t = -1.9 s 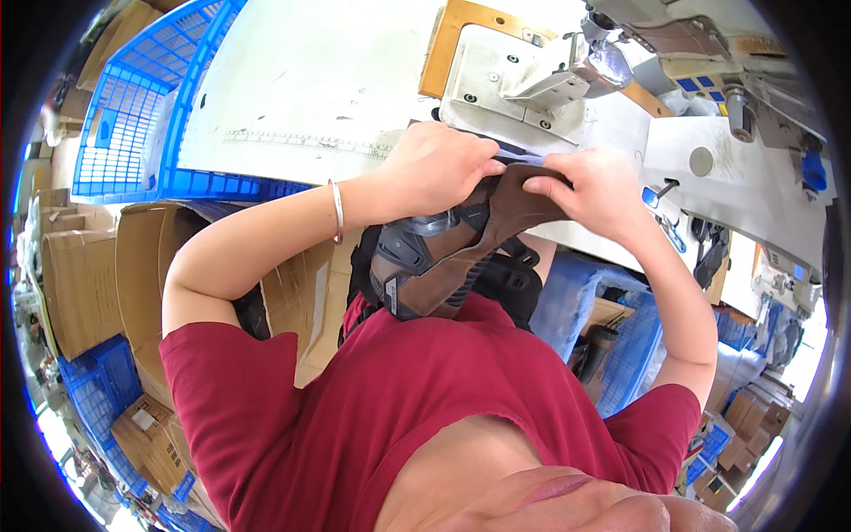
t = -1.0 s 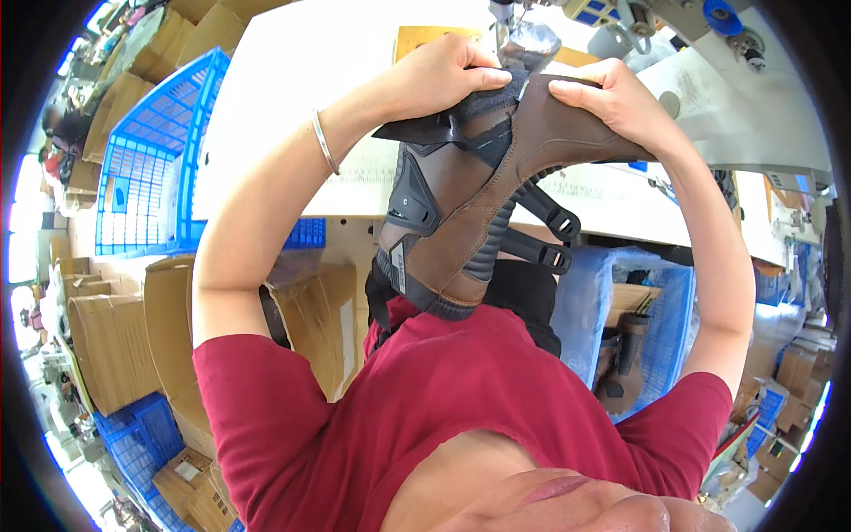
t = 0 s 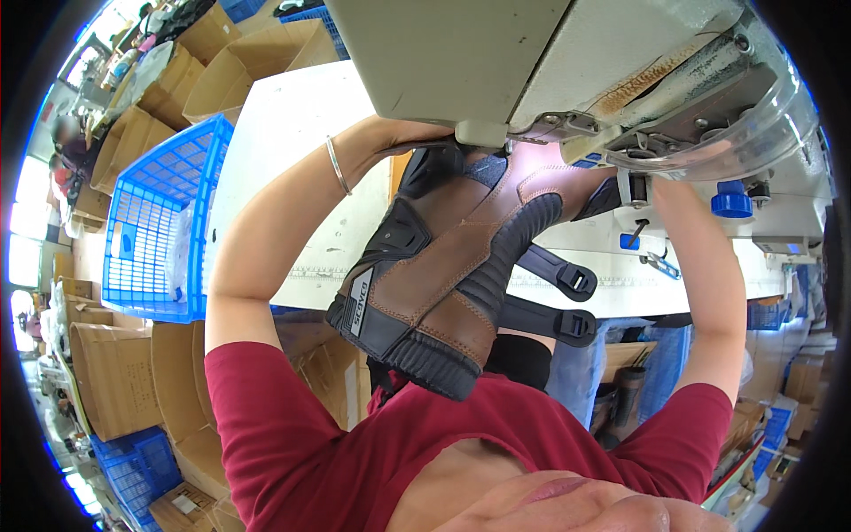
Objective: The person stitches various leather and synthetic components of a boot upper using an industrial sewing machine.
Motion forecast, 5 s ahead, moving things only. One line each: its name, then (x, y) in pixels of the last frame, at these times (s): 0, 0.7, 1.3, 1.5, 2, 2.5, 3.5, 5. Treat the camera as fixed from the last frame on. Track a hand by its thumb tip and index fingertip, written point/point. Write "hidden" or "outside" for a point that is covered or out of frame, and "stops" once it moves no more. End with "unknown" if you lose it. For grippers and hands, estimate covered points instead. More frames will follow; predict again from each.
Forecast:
brown and black boot upper: (452, 253) (440, 252) (434, 241) (429, 235) (431, 233) (435, 226) (429, 212) (442, 233)
right hand: (568, 146)/(578, 127) (518, 230)/(513, 195) (518, 210)/(513, 186) (517, 208)/(511, 185) (516, 208)/(508, 187) (516, 208)/(508, 183) (514, 212)/(505, 178) (524, 210)/(511, 178)

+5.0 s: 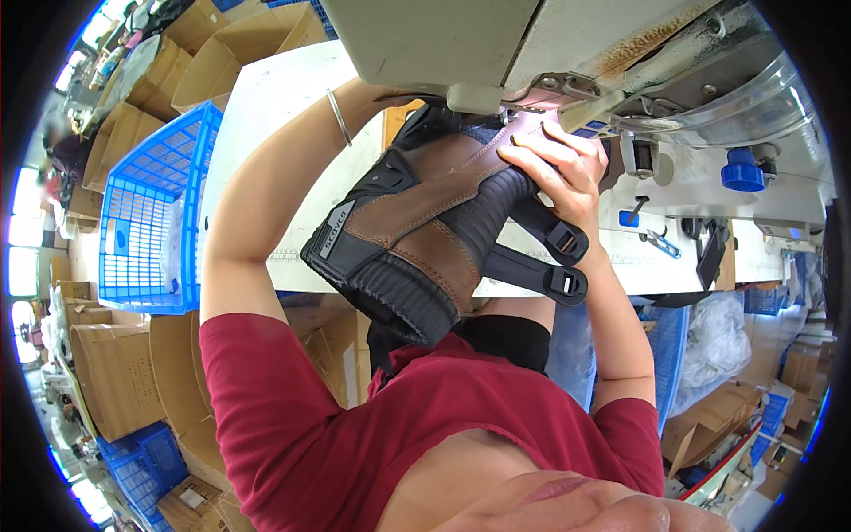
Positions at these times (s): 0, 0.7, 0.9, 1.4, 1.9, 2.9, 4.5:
brown and black boot upper: (436, 210) (451, 219) (449, 217) (449, 215) (448, 213) (560, 187) (585, 177)
right hand: (520, 185)/(507, 151) (527, 187)/(518, 151) (526, 188)/(516, 150) (526, 185)/(516, 147) (528, 180)/(516, 143) (639, 255)/(638, 217) (809, 237)/(810, 233)

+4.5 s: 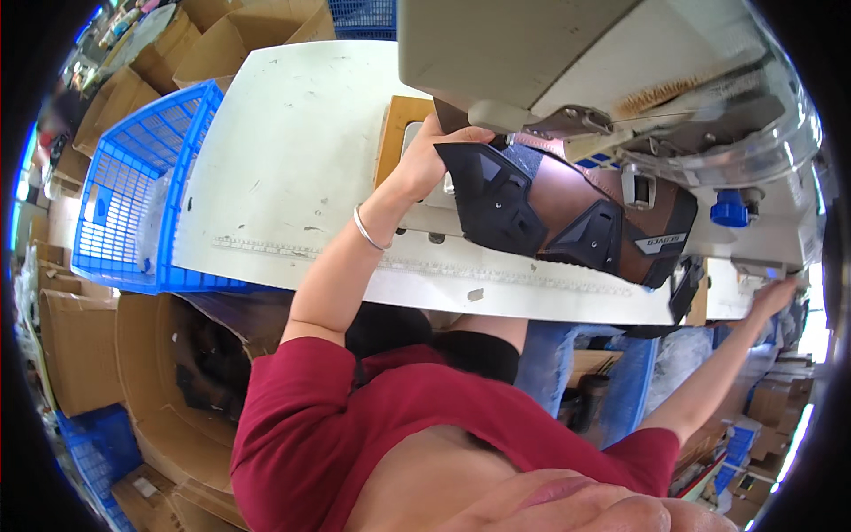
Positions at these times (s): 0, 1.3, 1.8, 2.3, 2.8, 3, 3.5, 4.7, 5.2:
brown and black boot upper: (565, 206) (553, 206) (554, 207) (550, 203) (502, 176) stops
left hand: (482, 131)/(481, 119) (456, 137)/(451, 133) (465, 140)/(456, 120) (460, 136)/(447, 122) (460, 183)/(458, 185) (433, 224)/(458, 209) (453, 181)/(475, 164) (460, 177)/(478, 166) (463, 172)/(477, 166)
right hand: (789, 276)/(790, 273) (809, 259)/(807, 251) (766, 300)/(769, 287) (623, 242)/(654, 221) (638, 165)/(647, 154) (615, 122)/(628, 112) (523, 206)/(539, 159) (565, 186)/(557, 176) (559, 187)/(556, 171)

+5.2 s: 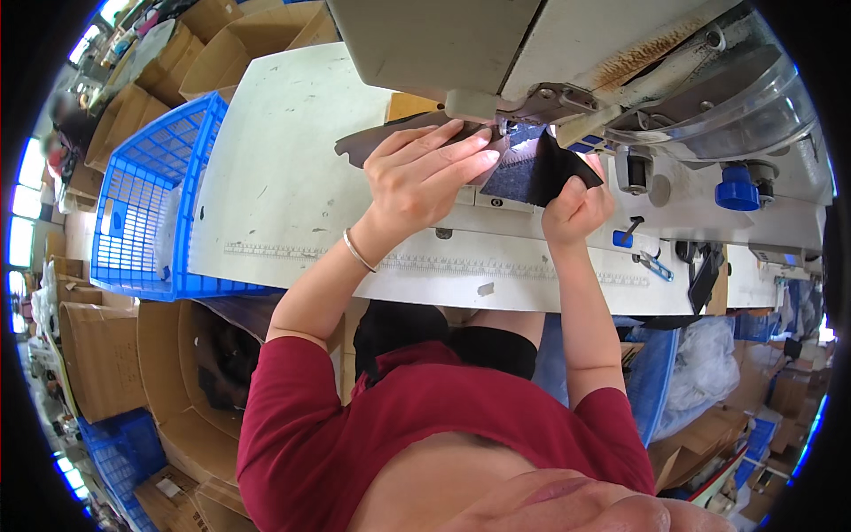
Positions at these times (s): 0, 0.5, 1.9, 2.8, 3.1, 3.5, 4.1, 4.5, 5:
brown and black boot upper: (512, 160) (512, 156) (439, 131) (148, 333) hidden hidden hidden hidden hidden
brown and black boot upper: hidden hidden hidden (604, 395) (599, 409) (601, 418) (660, 373) (512, 336) (369, 310)
left hand: (473, 162)/(487, 155) (467, 151)/(491, 147) (447, 96)/(449, 99) (156, 327)/(149, 316) (169, 260)/(151, 264) (324, 219)/(294, 195) (562, 369)/(586, 306) (456, 252)/(472, 226) (386, 265)/(363, 187)
right hand: (574, 175)/(570, 158) (573, 163)/(569, 170) (537, 118)/(539, 111) (660, 387)/(666, 384) (577, 390)/(588, 393) (585, 412)/(588, 412) (713, 433)/(728, 411) (644, 294)/(639, 277) (447, 363)/(413, 368)

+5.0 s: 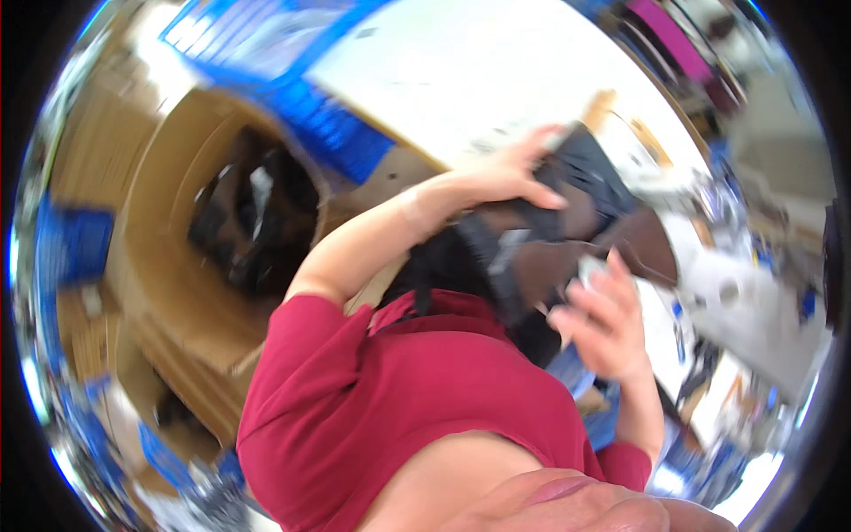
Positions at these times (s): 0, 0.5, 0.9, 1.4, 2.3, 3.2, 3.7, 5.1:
brown and black boot upper: (558, 233) (561, 262) (583, 269) (560, 264) (585, 294) (574, 287) (568, 286) (604, 220)
left hand: (559, 206)/(562, 133) (574, 219)/(593, 164) (611, 215)/(605, 208) (598, 209)/(586, 219) (611, 232)/(593, 222) (610, 236)/(593, 233) (623, 229)/(610, 223) (694, 161)/(696, 156)
right hand: (575, 318)/(566, 306) (636, 266)/(647, 268) (648, 290)/(644, 297) (611, 240)/(615, 243) (656, 260)/(654, 260) (624, 261)/(635, 263) (634, 252)/(633, 253) (692, 209)/(694, 206)

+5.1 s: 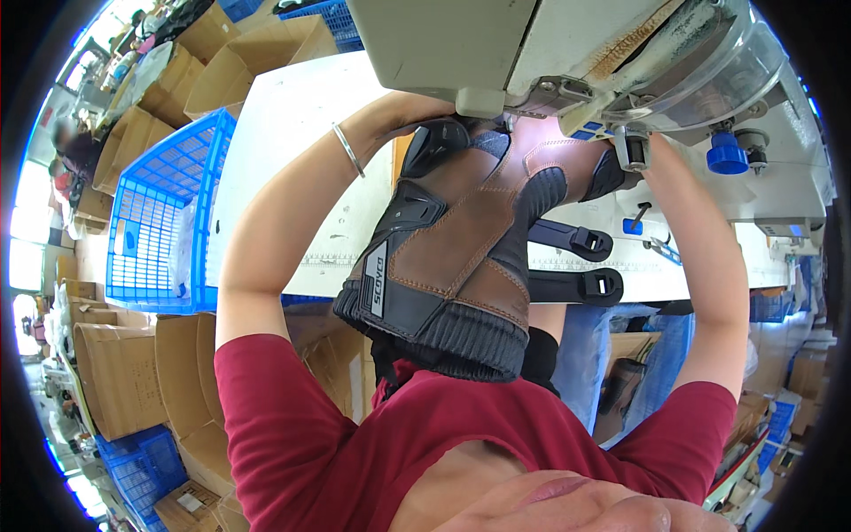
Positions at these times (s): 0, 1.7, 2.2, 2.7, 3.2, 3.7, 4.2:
brown and black boot upper: (465, 233) (468, 213) (483, 227) (477, 243) (465, 244) (457, 240) (453, 249)
left hand: (491, 103)/(499, 89) (491, 81)/(492, 87) (501, 91)/(499, 94) (480, 109)/(493, 94) (480, 100)/(493, 75) (475, 102)/(496, 79) (486, 102)/(498, 81)
right hand: (565, 127)/(569, 118) (610, 194)/(606, 176) (569, 123)/(577, 108) (555, 144)/(556, 131) (581, 132)/(588, 122) (552, 196)/(550, 150) (536, 191)/(518, 165)

